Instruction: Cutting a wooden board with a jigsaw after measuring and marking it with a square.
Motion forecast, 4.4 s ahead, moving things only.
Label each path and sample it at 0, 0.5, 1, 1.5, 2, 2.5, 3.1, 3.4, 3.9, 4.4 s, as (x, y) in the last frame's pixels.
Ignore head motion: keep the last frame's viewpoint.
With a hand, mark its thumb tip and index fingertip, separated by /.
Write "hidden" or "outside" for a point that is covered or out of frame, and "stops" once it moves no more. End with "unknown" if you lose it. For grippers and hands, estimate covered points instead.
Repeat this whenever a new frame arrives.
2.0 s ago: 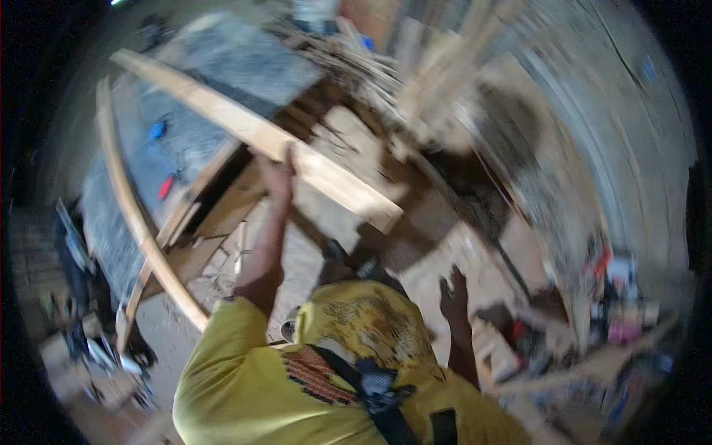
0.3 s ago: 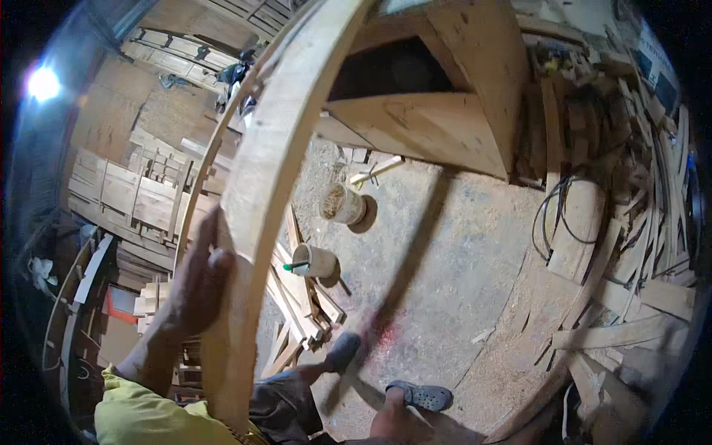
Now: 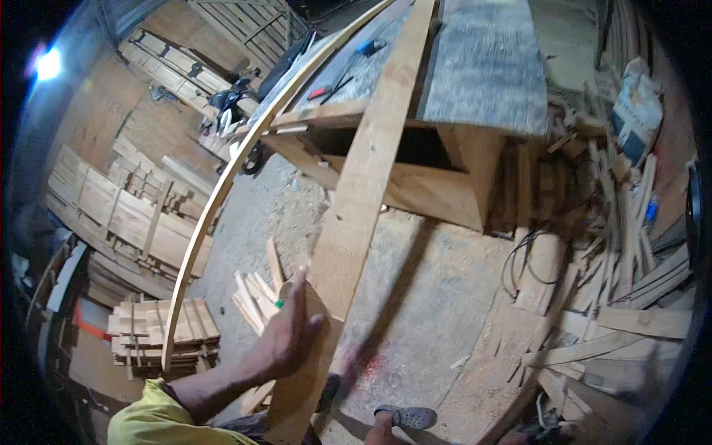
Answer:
shorter wooden board: (362, 189) (349, 169) (296, 317) (296, 311) stops
teal jigsaw: hidden hidden outside outside outside outside outside outside outside (173, 428)
left hand: (319, 320)/(299, 277) (331, 297)/(338, 285) (337, 311)/(362, 297) (278, 268)/(302, 248) (269, 300)/(278, 296) outside outside outside outside (145, 419)/(164, 427)
right hand: (385, 402)/(394, 403) outside outside outside outside outside outside unknown

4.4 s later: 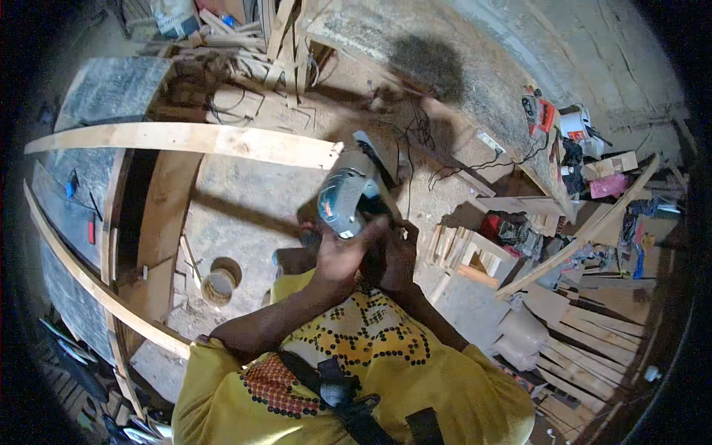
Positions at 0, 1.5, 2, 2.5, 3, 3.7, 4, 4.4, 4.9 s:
teal jigsaw: (354, 191) (220, 288) (203, 291) (211, 269) (273, 241) (298, 245) (305, 242) (323, 225) (279, 222)
black power cord: (407, 206) (362, 240) (347, 266) (391, 261) (402, 187) (385, 179) (374, 172) hidden hidden
left hand: (378, 222)/(371, 209) (224, 328)/(203, 285) (191, 279)/(191, 275) (193, 242)/(202, 240) (258, 222)/(259, 224) (293, 255)/(287, 253) (296, 247)/(289, 249) (329, 221)/(321, 220) (279, 204)/(279, 214)
right hand: (359, 240)/(364, 215) (246, 310)/(239, 282) (449, 263)/(446, 268) (534, 265)/(531, 266) (479, 172)/(475, 177) (464, 156)/(460, 157) (460, 154)/(455, 151) (458, 152)/(457, 149) (316, 215)/(294, 193)

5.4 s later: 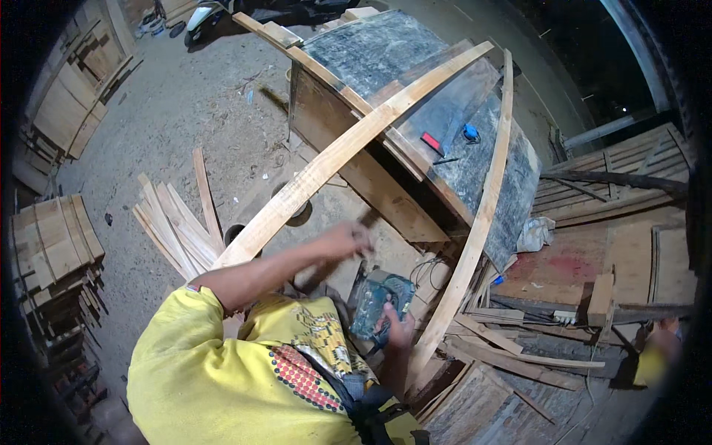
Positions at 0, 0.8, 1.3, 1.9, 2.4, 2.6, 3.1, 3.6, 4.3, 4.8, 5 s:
long wooden board: (328, 161) (354, 142) (338, 149) (333, 157) stops
teal jigsaw: (380, 305) (415, 206) (379, 170) (373, 171) (374, 169) (374, 169) (377, 173) (376, 169) stops
left hand: (372, 247)/(371, 248) (328, 175)/(303, 186) (321, 181)/(304, 185) (322, 187)/(301, 195) (319, 189)/(305, 192) (318, 187)/(304, 190) (318, 188)/(303, 192) (314, 196)/(302, 193) (312, 196)/(303, 186) (301, 189)/(301, 188) (301, 191)/(301, 191)
right hand: (386, 305)/(387, 302) (424, 225)/(424, 216) (393, 188)/(392, 182) (387, 186)/(387, 180) (388, 184)/(386, 178) (389, 183)/(388, 178) (393, 188)/(390, 182) (391, 184)/(389, 177) (389, 179)/(387, 174) stops

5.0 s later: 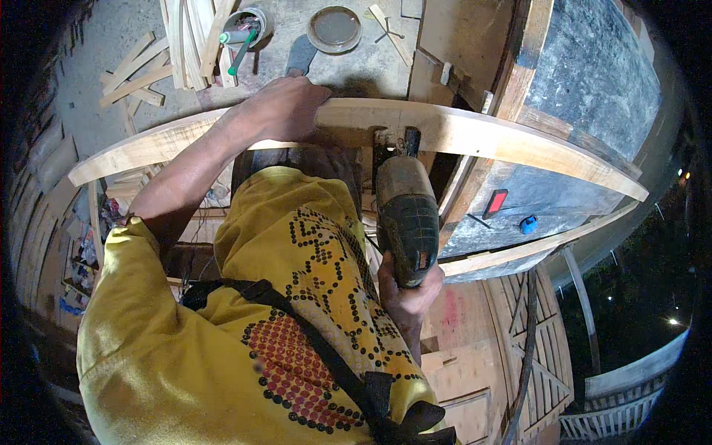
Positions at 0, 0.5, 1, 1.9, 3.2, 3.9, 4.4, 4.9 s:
long wooden board: (385, 118) (386, 116) (386, 114) (387, 111) (390, 106) stops
teal jigsaw: (406, 214) (408, 212) (409, 209) (415, 205) (420, 199) (423, 198) (426, 198) (429, 197)
black power cord: hidden hidden hidden (369, 228) (370, 218) (369, 214) stops
left hand: (309, 114)/(313, 107) (309, 106)/(316, 101) (310, 101)/(317, 98) (315, 96)/(320, 93) (320, 90)/(318, 88) (316, 89)/(317, 85) (322, 82)/(327, 84) (298, 93)/(309, 89)
right hand: (384, 264)/(401, 242) (390, 256)/(400, 243) (393, 254)/(399, 241) (396, 251)/(406, 235) (396, 252)/(415, 231) (398, 252)/(423, 225) (401, 252)/(428, 226) (404, 251)/(433, 224)

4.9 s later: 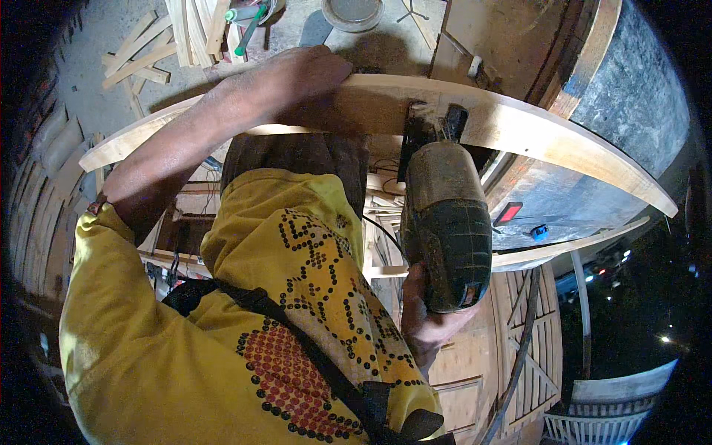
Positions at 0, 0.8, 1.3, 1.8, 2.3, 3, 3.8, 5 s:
long wooden board: (417, 100) (418, 97) (416, 96) (416, 95) (415, 93) (418, 94) (419, 91) (431, 87)
left hand: (310, 83)/(323, 79) (311, 83)/(334, 71) (337, 71)/(346, 65) (339, 83)/(348, 76) (336, 95)/(349, 74) (346, 101)/(346, 84) (332, 109)/(352, 75) (391, 117)/(381, 85)
right hand: (415, 273)/(449, 249) (420, 275)/(456, 250) (421, 277)/(460, 252) (422, 277)/(463, 252) (428, 276)/(469, 258) (443, 271)/(475, 251) (414, 261)/(446, 236) (425, 284)/(454, 266)

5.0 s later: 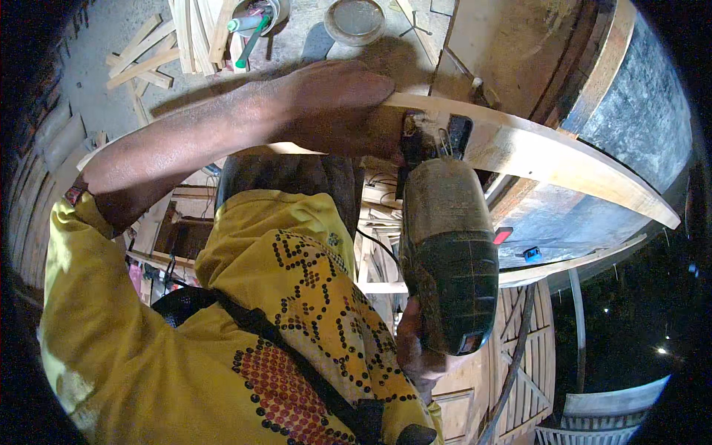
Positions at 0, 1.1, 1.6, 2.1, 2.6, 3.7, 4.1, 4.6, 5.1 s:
long wooden board: (428, 115) (435, 121) (439, 123) (442, 125) (445, 124) (453, 122) (454, 109) (583, 145) (583, 145)
sawn wooden board piece: hidden hidden hidden hidden hidden hidden hidden (220, 103) (393, 159)
teal jigsaw: (448, 247) (455, 250) (454, 252) (457, 253) (461, 252) (472, 245) (485, 235) (493, 207) (464, 346)
black power cord: (379, 244) (376, 242) (375, 241) (375, 243) (374, 243) (377, 256) (386, 271) (397, 285) (394, 334)
left hand: (387, 145)/(379, 111) (371, 163)/(362, 111) (376, 159)/(366, 108) (374, 161)/(370, 110) (375, 159)/(373, 112) (384, 146)/(380, 107) (394, 171)/(375, 116) (378, 122)/(382, 81) (393, 199)/(419, 136)
right hand: (415, 308)/(444, 291) (406, 316)/(441, 297) (405, 315)/(444, 295) (404, 314)/(445, 293) (405, 314)/(449, 291) (433, 313)/(505, 315) (449, 300)/(482, 277) (456, 263)/(482, 245) (451, 354)/(460, 349)

